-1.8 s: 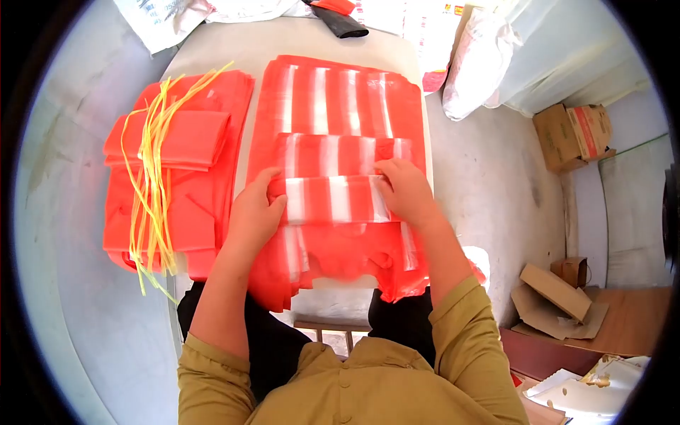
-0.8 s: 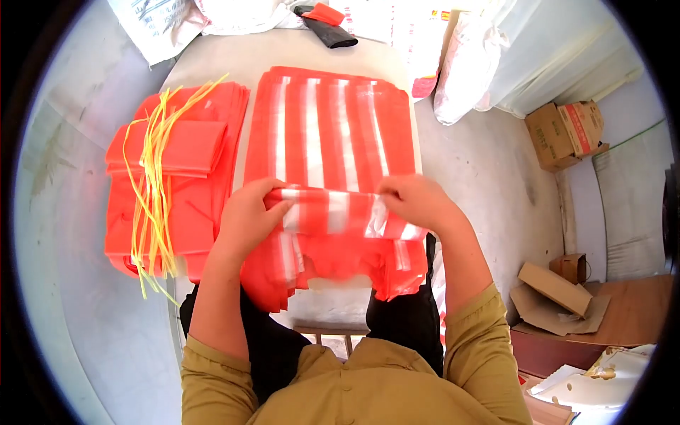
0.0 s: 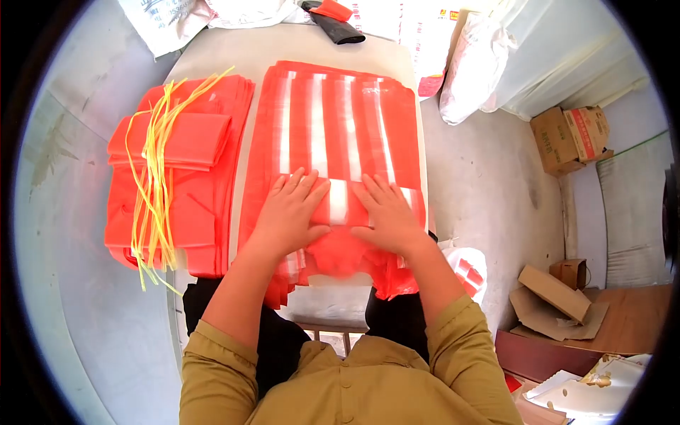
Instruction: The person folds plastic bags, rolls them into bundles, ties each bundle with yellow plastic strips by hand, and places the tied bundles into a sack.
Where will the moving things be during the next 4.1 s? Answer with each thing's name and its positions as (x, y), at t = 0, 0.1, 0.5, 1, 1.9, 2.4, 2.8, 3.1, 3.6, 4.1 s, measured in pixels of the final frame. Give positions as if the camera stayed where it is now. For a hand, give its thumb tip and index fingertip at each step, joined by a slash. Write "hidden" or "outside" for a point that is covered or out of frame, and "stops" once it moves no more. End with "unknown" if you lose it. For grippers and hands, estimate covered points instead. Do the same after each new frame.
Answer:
folded red-and-white striped plastic bags: (342, 202) (346, 202) (360, 192) (342, 199) (330, 195) (331, 188) (332, 190) (330, 190) (329, 196) (327, 200)
left hand: (324, 224)/(323, 182) (319, 220)/(322, 182) (314, 218)/(316, 202) (316, 227)/(314, 190) (317, 238)/(327, 191) (309, 239)/(329, 203) (315, 245)/(328, 209) (317, 245)/(328, 211) (328, 266)/(327, 223) (326, 292)/(323, 238)
right hand: (357, 225)/(356, 184) (379, 224)/(373, 190) (432, 174)/(422, 153) (368, 198)/(378, 175) (349, 173)/(355, 154) (366, 133)/(355, 128) (378, 133)/(363, 125) (348, 167)/(345, 142) (333, 168)/(336, 143) (334, 156)/(343, 129)

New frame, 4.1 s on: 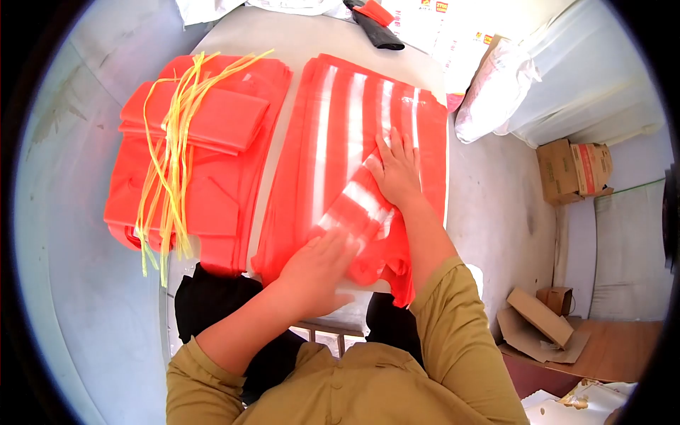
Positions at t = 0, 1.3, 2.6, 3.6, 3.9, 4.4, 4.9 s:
folded red-and-white striped plastic bags: (359, 204) (352, 196) (373, 202) (334, 209) (335, 204) (331, 206) (330, 212)
yellow plastic strip: hidden hidden (222, 158) (316, 179) (369, 208) (365, 207) (365, 218)
left hand: (350, 296)/(354, 242) (328, 263)/(335, 256) (224, 167)/(228, 166) (330, 215)/(319, 183) (324, 217)/(317, 170) (302, 182)/(314, 159) (294, 193)/(287, 193)
right hand: (369, 160)/(380, 135) (351, 211)/(385, 170) (384, 208)/(366, 196) (393, 222)/(394, 226) (414, 213)/(414, 203) (374, 210)/(374, 207) (377, 219)/(377, 211)

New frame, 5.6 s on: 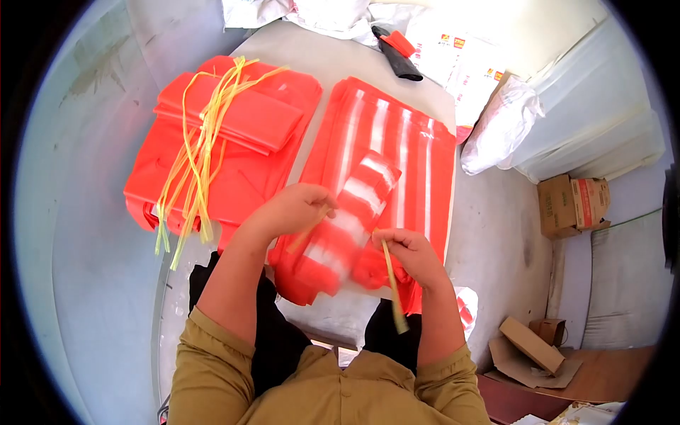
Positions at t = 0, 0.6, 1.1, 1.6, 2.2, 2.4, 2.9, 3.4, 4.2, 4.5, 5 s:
folded red-and-white striped plastic bags: (350, 220) (350, 220) (340, 210) (339, 207) stops
yellow plastic strip: (385, 246) (377, 181) (344, 189) (346, 195) (337, 194) (340, 195) (347, 195) (337, 192) (362, 196) (348, 186) (349, 186)
left hand: (327, 210)/(333, 211) (337, 195)/(332, 195) (345, 193)/(348, 189) (342, 195)/(337, 197) (319, 188)/(308, 191) (318, 192)/(303, 196) (327, 186)/(319, 190) (328, 186)/(319, 185) (346, 194)/(350, 184) (346, 191)/(342, 192) (341, 196)/(338, 194)
right hand: (386, 240)/(377, 240) (373, 187)/(365, 187) (345, 200)/(345, 192) (356, 200)/(352, 192) (361, 199)/(362, 186) (364, 199)/(365, 188) (365, 189)/(361, 203) (347, 190)/(348, 204) (352, 192)/(348, 195) (347, 203)/(348, 196) (350, 198)/(348, 183)

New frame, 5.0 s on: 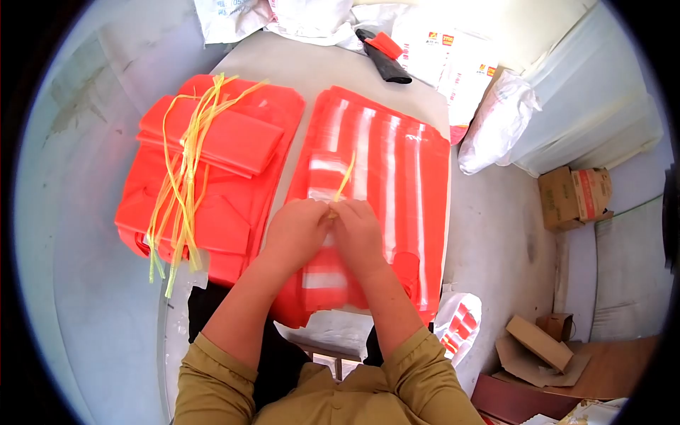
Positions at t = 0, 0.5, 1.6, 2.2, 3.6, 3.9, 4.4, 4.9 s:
folded red-and-white striped plastic bags: (325, 225) (324, 231) (327, 231) (329, 245) (496, 329) (447, 346) stops
yellow plastic strip: (334, 207) (333, 217) (329, 223) (331, 228) (502, 329) (448, 344) (455, 345) (449, 341)
left hand: (326, 218)/(323, 217) (321, 218)/(317, 217) (313, 224)/(305, 215) (327, 237)/(332, 225) (330, 214)/(328, 182) (328, 213)/(329, 184) (324, 209)/(325, 182) (323, 209)/(326, 182)
right hand: (337, 218)/(332, 204) (335, 221)/(336, 207) (349, 235)/(355, 213) (348, 236)/(362, 214) (501, 338)/(513, 319) (446, 354)/(461, 345) (451, 356)/(463, 352) (433, 351)/(445, 341)

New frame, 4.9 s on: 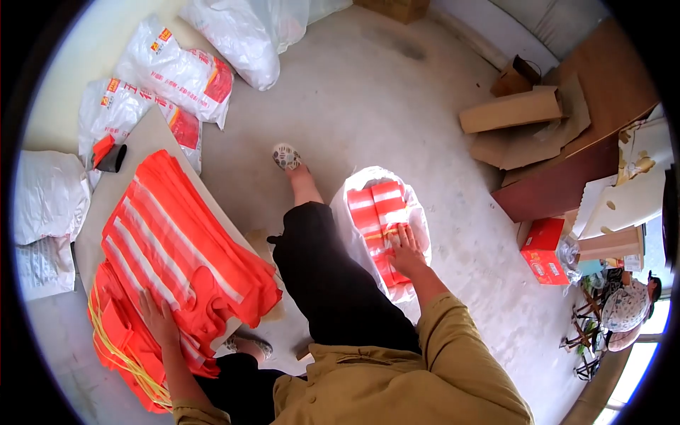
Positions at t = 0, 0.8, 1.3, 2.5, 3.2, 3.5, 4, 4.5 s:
folded red-and-white striped plastic bags: (395, 232) (381, 208) (381, 208) hidden hidden hidden hidden hidden
flat red-and-white striped plastic bags: (175, 242) (175, 242) (175, 242) (175, 242) (168, 255) (168, 254) (162, 253) (163, 252)
left hand: (161, 301)/(145, 288) (164, 302)/(145, 291) (158, 304)/(149, 291) (154, 300)/(139, 287) (176, 307)/(170, 297) (168, 302)/(164, 293) (132, 322)/(135, 308) (154, 328)/(143, 314)
right hand: (387, 255)/(390, 233) (330, 259)/(325, 223) (183, 289)/(165, 273) (175, 270)/(162, 255) (177, 300)/(173, 297) (176, 293)/(169, 289) (164, 283)/(162, 277) (162, 276)/(165, 274)

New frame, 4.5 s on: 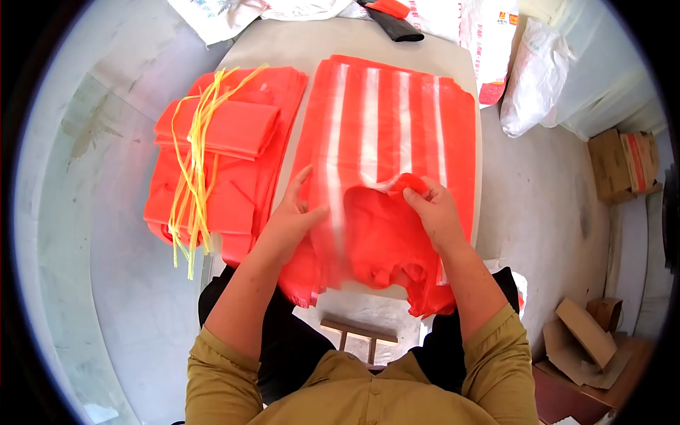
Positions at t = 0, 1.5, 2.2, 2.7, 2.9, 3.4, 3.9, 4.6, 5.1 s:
left hand: (325, 208)/(311, 174) (368, 187)/(359, 170) (370, 197)/(379, 189) (374, 211)/(387, 197) (380, 207)/(384, 199) (381, 200)/(379, 197) (380, 198)/(381, 194) (381, 205)/(380, 202) (382, 219)/(392, 212)
right hand: (404, 190)/(401, 189) (402, 236)/(399, 234) (400, 234)/(394, 229) (397, 212)/(396, 205) (410, 200)/(409, 190) (474, 193)/(474, 173) (471, 183)/(470, 168) (460, 227)/(447, 217) (448, 199)/(434, 197)

